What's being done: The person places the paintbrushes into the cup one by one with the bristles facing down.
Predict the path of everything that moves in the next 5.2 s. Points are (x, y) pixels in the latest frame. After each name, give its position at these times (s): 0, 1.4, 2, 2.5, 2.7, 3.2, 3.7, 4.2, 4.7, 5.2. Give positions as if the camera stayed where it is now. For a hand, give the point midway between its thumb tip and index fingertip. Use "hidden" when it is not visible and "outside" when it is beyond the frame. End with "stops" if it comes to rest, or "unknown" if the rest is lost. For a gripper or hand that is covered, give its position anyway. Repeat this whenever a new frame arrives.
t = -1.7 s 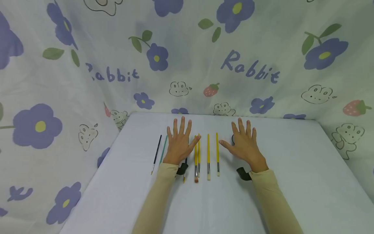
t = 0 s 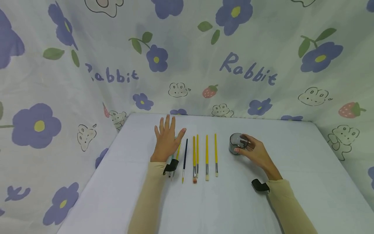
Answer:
thin black paintbrush: (155, 154) (155, 154) (155, 154) (156, 153) (156, 153) (155, 152) (159, 145) (163, 136) (172, 131) (184, 129)
left hand: (173, 124) (145, 137) (148, 144) (149, 149) (149, 150) (149, 149) (150, 141) (153, 132) (163, 128) (175, 125)

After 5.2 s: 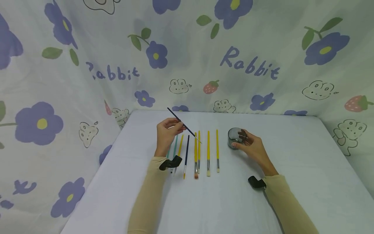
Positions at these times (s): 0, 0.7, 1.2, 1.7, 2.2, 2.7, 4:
thin black paintbrush: (184, 125) (208, 119) (219, 119) (224, 122) (228, 126) (227, 129) (233, 124)
left hand: (175, 122) (200, 116) (213, 116) (218, 120) (223, 124) (221, 127) (160, 127)

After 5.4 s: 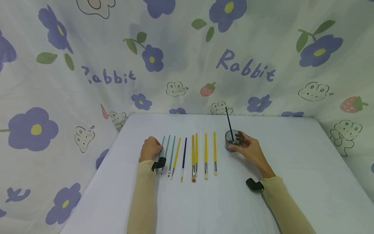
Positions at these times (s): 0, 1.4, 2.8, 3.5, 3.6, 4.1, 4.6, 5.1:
thin teal paintbrush: (160, 154) (170, 144) (195, 130) (207, 125) (208, 124) (214, 122) (219, 125) (222, 127)
left hand: (153, 149) (161, 136) (184, 126) (195, 119) (196, 118) (203, 116) (209, 119) (215, 123)

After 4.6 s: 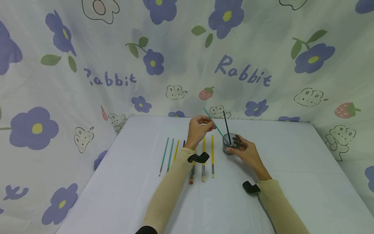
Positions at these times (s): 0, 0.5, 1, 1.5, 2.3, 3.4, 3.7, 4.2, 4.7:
thin teal paintbrush: (217, 127) (220, 130) (222, 132) (224, 130) stops
thin teal paintbrush: (164, 156) (164, 156) (164, 156) (164, 156) (164, 156) (164, 156) (164, 156) (164, 150) (168, 143)
left hand: (207, 122) (213, 126) (214, 128) (201, 126) (164, 132) (157, 149) (158, 150) (158, 144) (160, 135)

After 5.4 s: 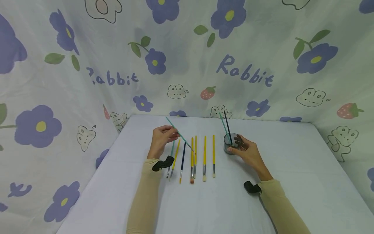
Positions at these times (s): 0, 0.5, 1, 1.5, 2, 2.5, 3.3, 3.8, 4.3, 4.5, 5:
thin teal paintbrush: (181, 136) (189, 133) (200, 127) (209, 124) (216, 127) (219, 130) (222, 133) (224, 130) stops
left hand: (170, 129) (178, 128) (189, 123) (198, 120) (207, 123) (212, 127) (214, 131) (204, 129) (175, 130) (168, 133) (166, 144)

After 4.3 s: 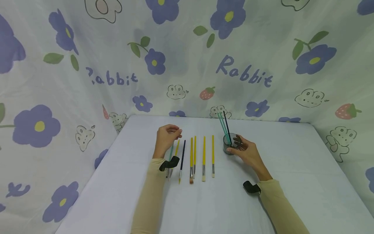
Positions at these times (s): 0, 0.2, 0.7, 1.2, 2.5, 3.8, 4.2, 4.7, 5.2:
teal flat-tipped paintbrush: (170, 157) (170, 157) (170, 157) (170, 156) (176, 144) (195, 131) (206, 127) (211, 125) (217, 129)
left hand: (175, 130) (167, 133) (165, 144) (164, 150) (167, 136) (183, 125) (192, 121) (200, 121) (207, 124)

